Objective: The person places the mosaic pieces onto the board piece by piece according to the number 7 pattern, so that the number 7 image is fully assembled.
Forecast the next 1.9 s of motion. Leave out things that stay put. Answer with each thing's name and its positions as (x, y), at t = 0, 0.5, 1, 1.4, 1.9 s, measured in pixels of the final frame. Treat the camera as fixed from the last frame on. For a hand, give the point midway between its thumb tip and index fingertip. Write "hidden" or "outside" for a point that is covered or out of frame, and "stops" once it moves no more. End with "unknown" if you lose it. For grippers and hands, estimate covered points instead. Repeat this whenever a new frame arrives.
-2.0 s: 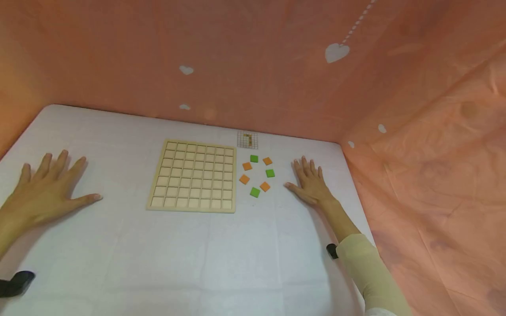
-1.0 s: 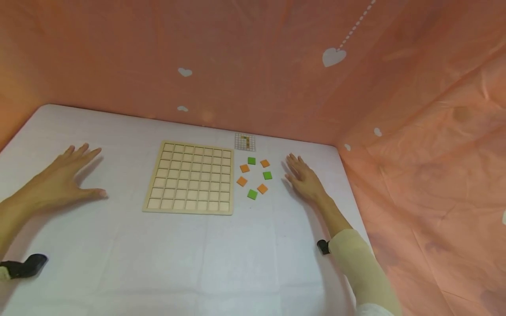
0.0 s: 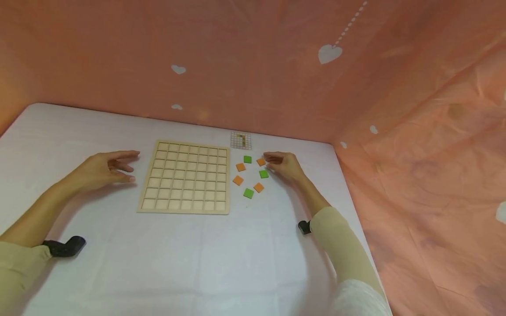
orange square mosaic tile: (261, 162) (261, 162) (260, 161) (258, 158) (248, 155)
left hand: (135, 167) (144, 170) (148, 171) stops
right hand: (263, 160) (258, 160) (256, 160) (255, 158) (245, 155)

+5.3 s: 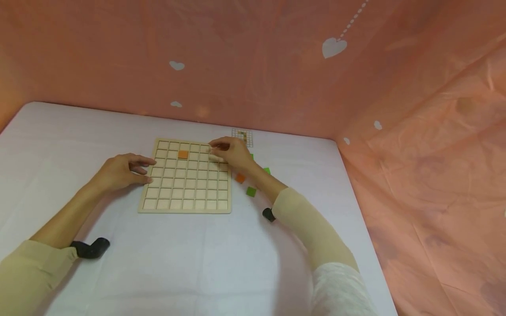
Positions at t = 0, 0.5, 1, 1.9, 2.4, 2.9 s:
green square mosaic tile: (251, 156) (251, 156) (251, 156) (250, 156) (240, 152) (225, 149)
right hand: (207, 149) (231, 149) (247, 153) (245, 156) (236, 152) (222, 151)

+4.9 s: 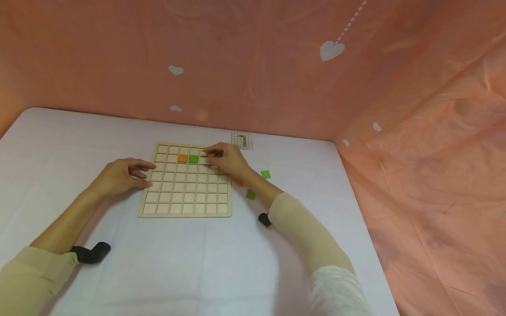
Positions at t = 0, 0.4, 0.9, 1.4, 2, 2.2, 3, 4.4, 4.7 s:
orange square mosaic tile: (242, 168) (242, 168) (242, 168) (242, 168) (242, 168) (240, 166) (223, 158) (203, 160) (204, 161)
right hand: (201, 156) (218, 155) (235, 161) (239, 167) (238, 167) (237, 166) (218, 158) (199, 160) (204, 158)

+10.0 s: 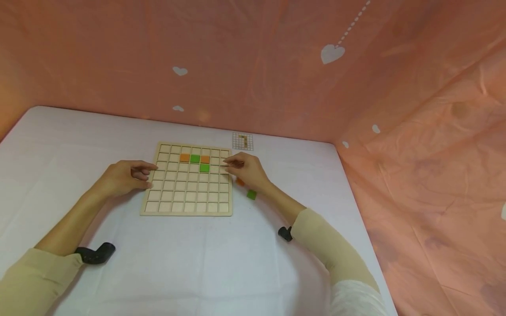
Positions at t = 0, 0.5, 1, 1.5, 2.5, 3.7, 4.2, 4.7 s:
orange square mosaic tile: (240, 182) (240, 182) (240, 181) (239, 178) (206, 176) stops
right hand: (222, 167) (237, 177) (237, 183) (236, 180) (203, 176) (221, 178) (243, 188) (252, 196)

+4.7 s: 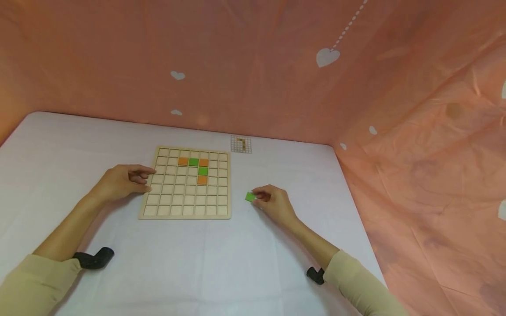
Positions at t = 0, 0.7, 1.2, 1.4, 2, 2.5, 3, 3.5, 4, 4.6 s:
green square mosaic tile: (250, 197) (247, 197) (244, 199) (242, 193) (222, 186) (206, 188) (202, 190) stops
right hand: (250, 198) (246, 199) (242, 199) (240, 196) (220, 187) (203, 190) (198, 191) (201, 189) (226, 184) (251, 188)

